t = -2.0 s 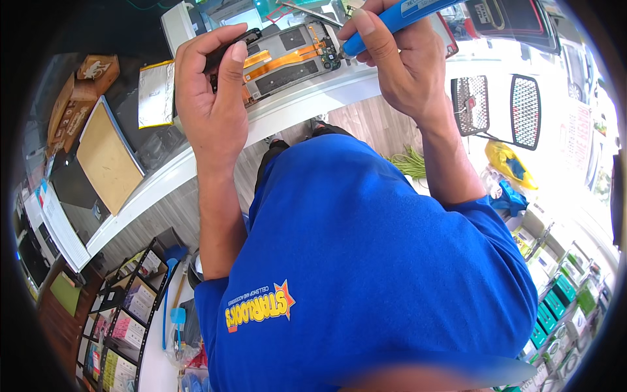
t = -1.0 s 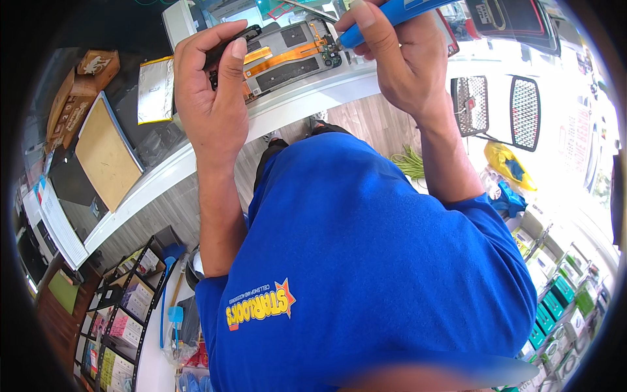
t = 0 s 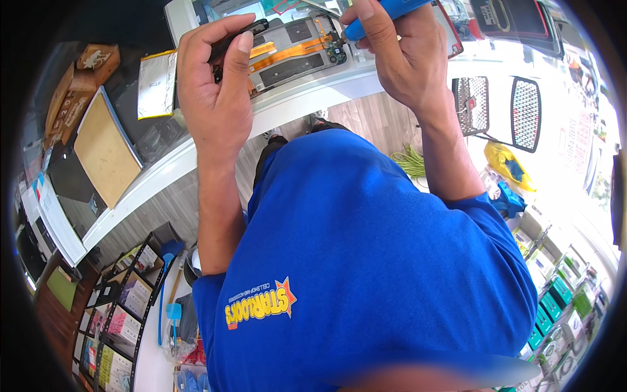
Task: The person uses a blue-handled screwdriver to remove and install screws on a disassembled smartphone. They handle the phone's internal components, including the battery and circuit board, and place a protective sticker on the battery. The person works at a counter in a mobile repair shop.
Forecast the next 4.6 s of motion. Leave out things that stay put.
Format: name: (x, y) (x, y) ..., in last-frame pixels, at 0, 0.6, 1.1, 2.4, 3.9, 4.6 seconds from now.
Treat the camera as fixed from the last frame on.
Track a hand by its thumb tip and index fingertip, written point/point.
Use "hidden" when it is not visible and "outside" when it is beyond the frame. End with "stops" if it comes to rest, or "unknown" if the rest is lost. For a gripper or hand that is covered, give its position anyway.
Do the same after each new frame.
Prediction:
blue-handled pen-shaped tool: (400, 6) outside (402, 0) (359, 9) (432, 8) (415, 13)
right hand: (362, 0)/(362, 6) outside outside outside outside/(379, 6) (374, 8)/(375, 13)

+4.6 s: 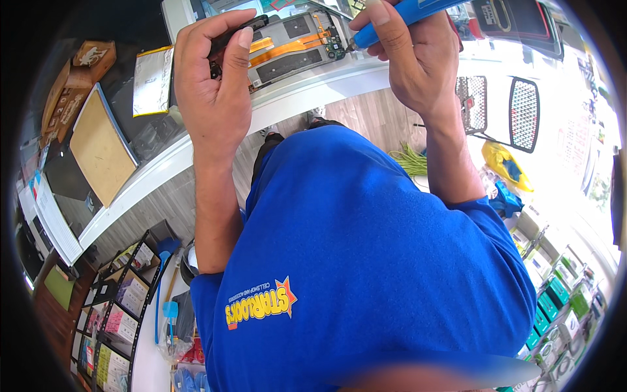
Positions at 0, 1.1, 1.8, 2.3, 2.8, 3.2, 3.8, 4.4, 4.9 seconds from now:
blue-handled pen-shaped tool: (415, 10) (527, 20) (459, 1) outside outside outside (129, 96) (117, 123) (117, 123)
small black speaker cover module: (234, 33) (228, 48) (227, 44) (242, 35) (266, 39) (146, 126) (116, 185) (171, 90) (353, 21)
left hand: (245, 32)/(249, 18) (235, 46)/(238, 32) (237, 41)/(238, 29) (254, 37)/(257, 19) (275, 43)/(281, 23) (155, 125)/(145, 109) (120, 186)/(113, 175) (168, 96)/(161, 62) (272, 78)/(253, 22)
right hand: (373, 4)/(375, 10) (531, 9)/outside outside outside outside outside (129, 110)/(123, 70) (184, 113)/(168, 76) (369, 29)/(350, 15)

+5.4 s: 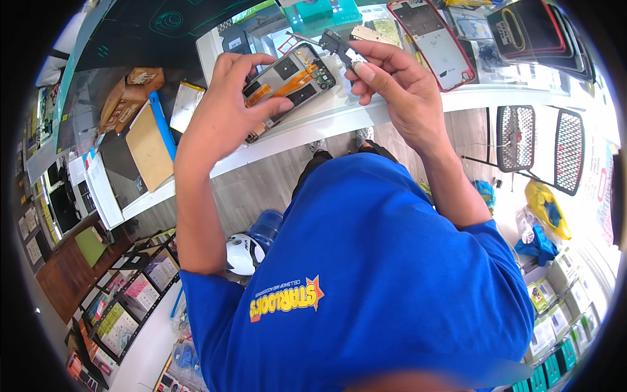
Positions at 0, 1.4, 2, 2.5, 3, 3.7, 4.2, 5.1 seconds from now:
small black speaker cover module: (340, 49) (281, 41) (288, 53) (301, 49) (288, 46) (275, 53) (271, 49) (280, 53)
disassembled smartphone with orange flex cables: (284, 88) (273, 95) (270, 96) (279, 98) (281, 96) (273, 100) (267, 102) (273, 118)
left hand: (286, 97)/(268, 61) (249, 64)/(266, 49) (255, 58)/(267, 48) (257, 53)/(279, 47) (260, 50)/(286, 49) (249, 52)/(270, 49) (244, 49)/(263, 47) (262, 45)/(281, 48)
right hand: (360, 67)/(349, 49) (298, 33)/(305, 15) (311, 68)/(302, 36) (326, 64)/(317, 37) (311, 62)/(306, 37) (295, 58)/(300, 49) (286, 58)/(286, 42) (297, 56)/(297, 41)

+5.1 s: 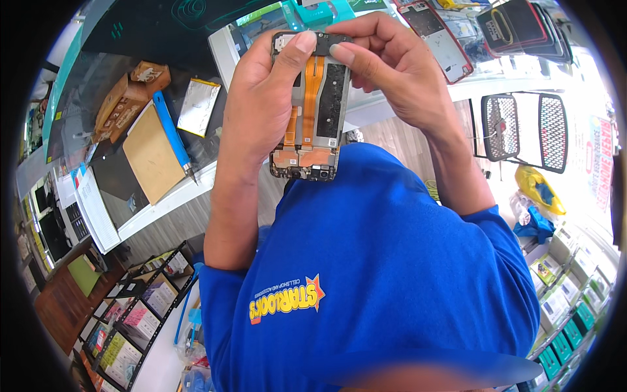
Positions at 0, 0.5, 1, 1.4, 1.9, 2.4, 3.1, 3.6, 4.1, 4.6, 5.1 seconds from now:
small black speaker cover module: (317, 43) (321, 38) (314, 44) (326, 41) (328, 38) (331, 41) (380, 51) (342, 60) (354, 79) stops
disassembled smartphone with orange flex cables: (312, 106) (306, 110) (307, 113) (306, 114) (309, 115) (303, 102) (334, 83) (293, 88) (314, 95) (320, 89) (320, 89)
left hand: (308, 31)/(315, 39) (310, 30)/(319, 43) (323, 37)/(327, 42) (303, 34)/(316, 30) (302, 28)/(322, 39) (286, 19)/(316, 38) (347, 43)/(351, 27) (332, 47)/(332, 42) (347, 74)/(341, 57) (302, 68)/(295, 56) (190, 139)/(174, 143)
right hand: (336, 46)/(328, 35) (360, 26)/(329, 30) (351, 43)/(331, 40) (364, 35)/(337, 36) (353, 41)/(336, 40) (362, 67)/(357, 58) (392, 82)/(401, 75) (427, 53)/(426, 39) (418, 54)/(413, 46) (412, 52)/(405, 44) (336, 50)/(329, 42)

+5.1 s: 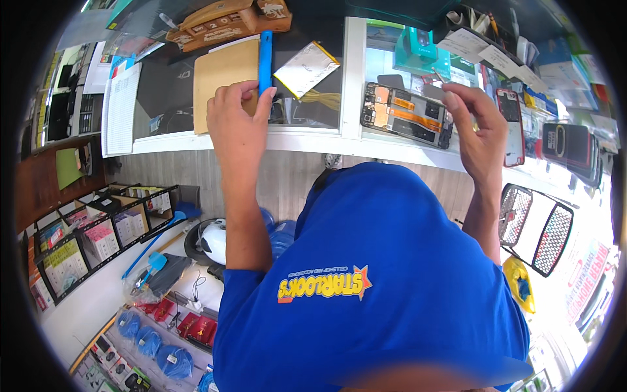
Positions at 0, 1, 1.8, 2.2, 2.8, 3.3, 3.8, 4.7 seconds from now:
small black speaker cover module: (446, 128) hidden hidden (414, 134) (413, 151) (412, 161) (423, 165) (422, 171)
disassembled smartphone with orange flex cables: (407, 115) (398, 111) (405, 98) (373, 92) (376, 97) (376, 104) (386, 106) (390, 112)
left hand: (273, 92)/(253, 87) (283, 87)/(255, 66) (386, 102)/(375, 50) (295, 49)/(374, 31) (300, 38)/(394, 34) (304, 26)/(403, 37) (312, 25)/(417, 41) (322, 29)/(422, 46)
right hand: (450, 99)/(446, 88) (413, 113)/(418, 94) (408, 114)/(414, 72) (388, 107)/(399, 62) (404, 105)/(393, 73) (406, 105)/(390, 74) (419, 108)/(404, 72) (425, 114)/(409, 79)

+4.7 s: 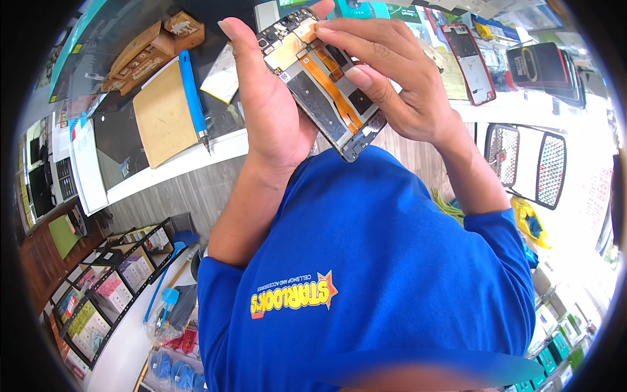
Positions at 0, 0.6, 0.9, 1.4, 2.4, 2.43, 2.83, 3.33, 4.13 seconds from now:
small black speaker cover module: (364, 136) (360, 134) (358, 128) (348, 125) (375, 100) (374, 95) (364, 83) (254, 133) (292, 158)
disassembled smartphone with orange flex cables: (322, 84) (321, 80) (319, 77) (313, 78) (316, 80) (313, 73) (302, 68) (204, 137) (241, 125)
silver phone battery with yellow edges: (220, 75) (220, 75) (220, 75) (220, 75) (220, 75) (220, 75) (220, 75) (220, 75) (254, 36)
left hand: (213, 31)/(327, 4) (221, 36)/(320, 11) (221, 33)/(313, 8) (220, 37)/(310, 13) (255, 88)/(267, 69) (249, 85)/(264, 67) (229, 78)/(257, 59) (135, 165)/(154, 108) (160, 117)/(212, 66)
right hand: (351, 73)/(319, 42) (349, 67)/(320, 45) (356, 58)/(322, 40) (331, 68)/(315, 34) (355, 114)/(340, 46) (353, 110)/(338, 42) (333, 110)/(335, 35) (254, 73)/(240, 39) (325, 17)/(306, 0)

